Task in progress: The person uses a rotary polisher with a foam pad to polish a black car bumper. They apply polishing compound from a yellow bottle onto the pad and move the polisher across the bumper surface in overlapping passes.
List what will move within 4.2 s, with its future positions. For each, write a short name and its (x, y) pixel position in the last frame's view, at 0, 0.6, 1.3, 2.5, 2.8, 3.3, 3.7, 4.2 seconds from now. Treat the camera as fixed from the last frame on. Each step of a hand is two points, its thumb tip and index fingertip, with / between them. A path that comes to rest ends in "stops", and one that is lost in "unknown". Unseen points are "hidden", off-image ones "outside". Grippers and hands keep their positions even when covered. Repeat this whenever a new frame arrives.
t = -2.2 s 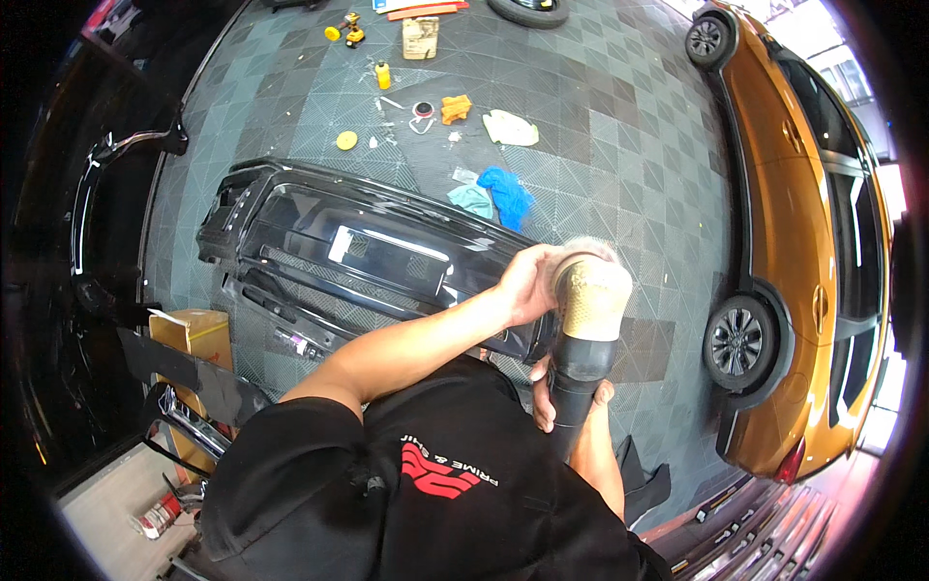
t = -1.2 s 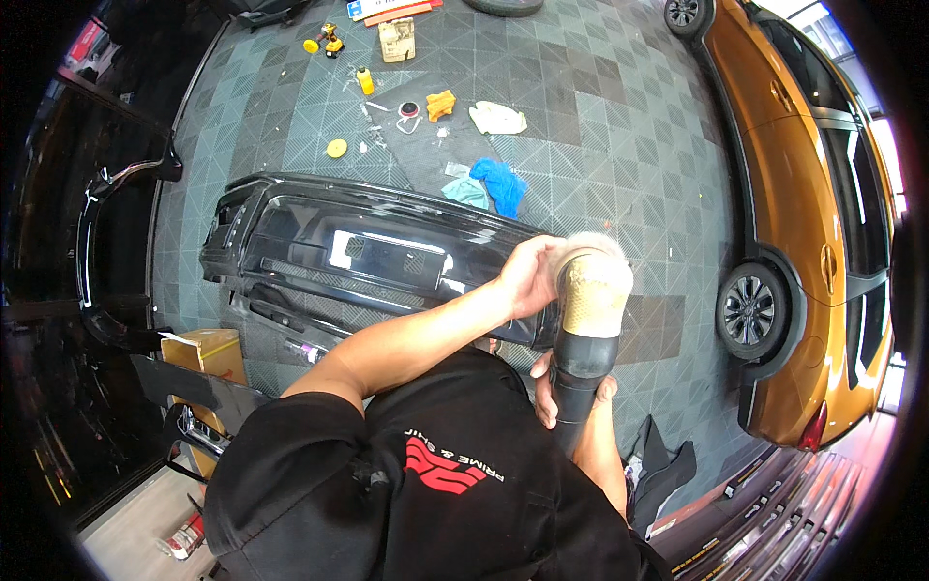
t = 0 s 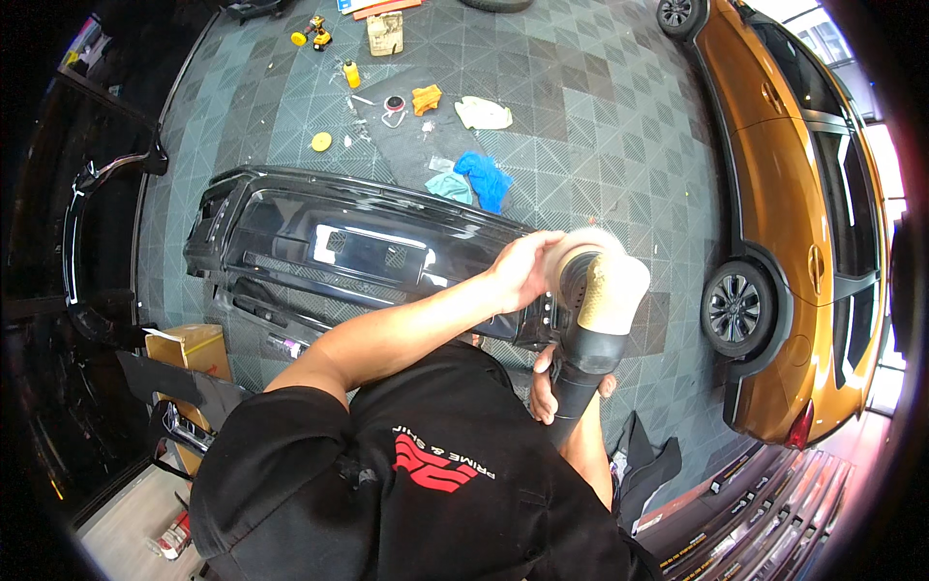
black rotary polisher with wool pad: (594, 337) (593, 332) (554, 332) (598, 305) (609, 306) (614, 310) (618, 304) (614, 300)
left hand: (557, 231)/(582, 240) (555, 217)/(589, 232) (555, 202)/(570, 219) (536, 400)/(563, 375) (536, 398)/(562, 388) (550, 406)/(566, 392) (560, 218)/(564, 227) (574, 196)/(583, 205)
right hand: (613, 391)/(536, 363) (613, 387)/(536, 356) (580, 384)/(504, 357) (626, 302)/(576, 271) (631, 309)/(584, 276) (635, 314)/(592, 282) (640, 326)/(587, 292) (636, 325)/(578, 293)

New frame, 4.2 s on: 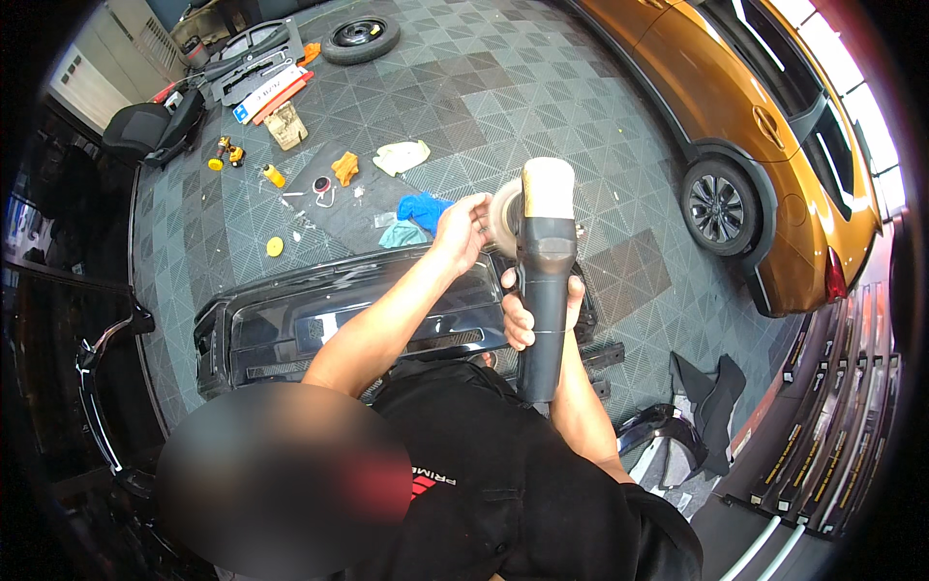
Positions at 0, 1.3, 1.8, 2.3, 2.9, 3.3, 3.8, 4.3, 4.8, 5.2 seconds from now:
left hand: (479, 194)/(492, 197) (484, 181)/(507, 182) (457, 173)/(499, 176) (456, 177)/(499, 179) (456, 180)/(500, 179) (459, 183)/(497, 184) (519, 330)/(513, 261) (515, 376)/(534, 348) (523, 385)/(534, 362) (528, 379)/(532, 362)
right hand: (580, 279)/(506, 278) (582, 280)/(508, 279) (586, 279)/(510, 276) (586, 279)/(510, 277) (587, 279)/(511, 276) (591, 279)/(522, 290) (583, 254)/(514, 244) (570, 253)/(506, 245) (577, 266)/(511, 250) (577, 265)/(515, 255)

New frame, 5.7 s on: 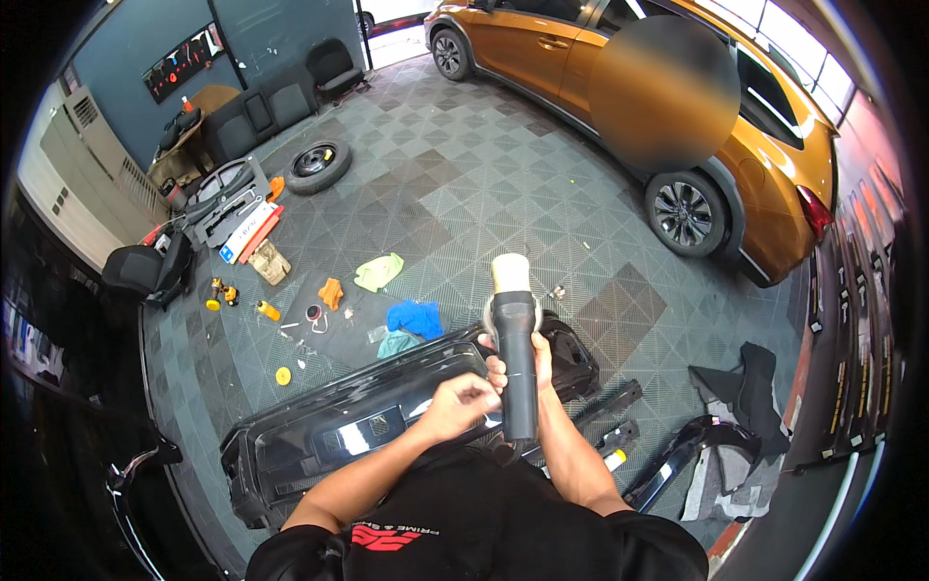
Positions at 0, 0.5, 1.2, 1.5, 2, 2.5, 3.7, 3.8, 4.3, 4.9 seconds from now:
black rotary polisher with wool pad: (514, 338) (490, 344) (572, 491) (610, 537) (619, 534) (599, 563) (612, 484) (594, 482) (598, 477) (593, 484)
yellow and white polishing compound bottle: (614, 460) (614, 460) (614, 460) (614, 460) (614, 460) (615, 464) (615, 543) (647, 539) (681, 449) (664, 441)
left hand: (497, 403)/(495, 398) (514, 472)/(518, 442) (484, 543)/(492, 507) (517, 525)/(527, 504) (554, 483)/(547, 479) (596, 480)/(587, 460) (616, 569)/(596, 426) (641, 565)/(624, 448) (686, 481)/(677, 393) (665, 457)/(654, 399)
right hand: (541, 330)/(482, 338) (514, 373)/(453, 364) (582, 499)/(562, 483) (627, 551)/(607, 520) (637, 545)/(617, 526) (606, 566)/(588, 548) (634, 468)/(594, 489) (617, 466)/(575, 489) stops

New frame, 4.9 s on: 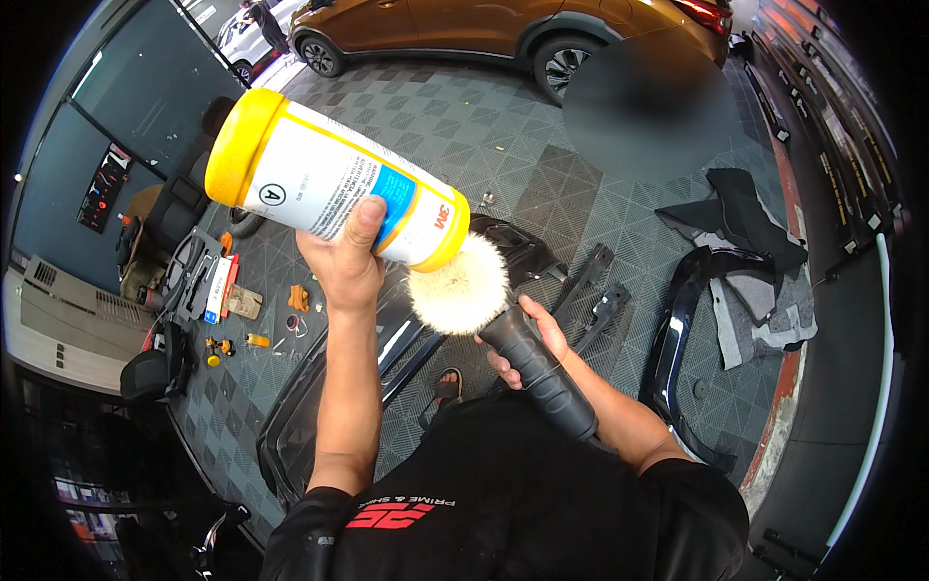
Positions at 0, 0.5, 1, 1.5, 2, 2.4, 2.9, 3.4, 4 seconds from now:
black rotary polisher with wool pad: (502, 328) (508, 329) (512, 325) (511, 326) (503, 328) (500, 328) (564, 350) (640, 454) (653, 466)
yellow and white polishing compound bottle: (340, 183) (288, 228) (278, 259) (303, 276) (333, 253) (343, 209) (428, 194) (597, 333) (607, 348)
left hand: (372, 202)/(349, 166) (316, 255)/(281, 190) (304, 284)/(273, 226) (343, 310)/(305, 230) (390, 298)/(340, 213) (399, 248)/(363, 195) (427, 196)/(433, 188) (595, 354)/(587, 351) (601, 371)/(584, 356)
right hand: (525, 293)/(475, 338) (529, 294)/(478, 338) (530, 290)/(480, 333) (528, 290)/(478, 332) (523, 293)/(471, 337) (518, 293)/(469, 338) (592, 337)/(537, 357) (642, 457)/(620, 447) (657, 468)/(635, 454)

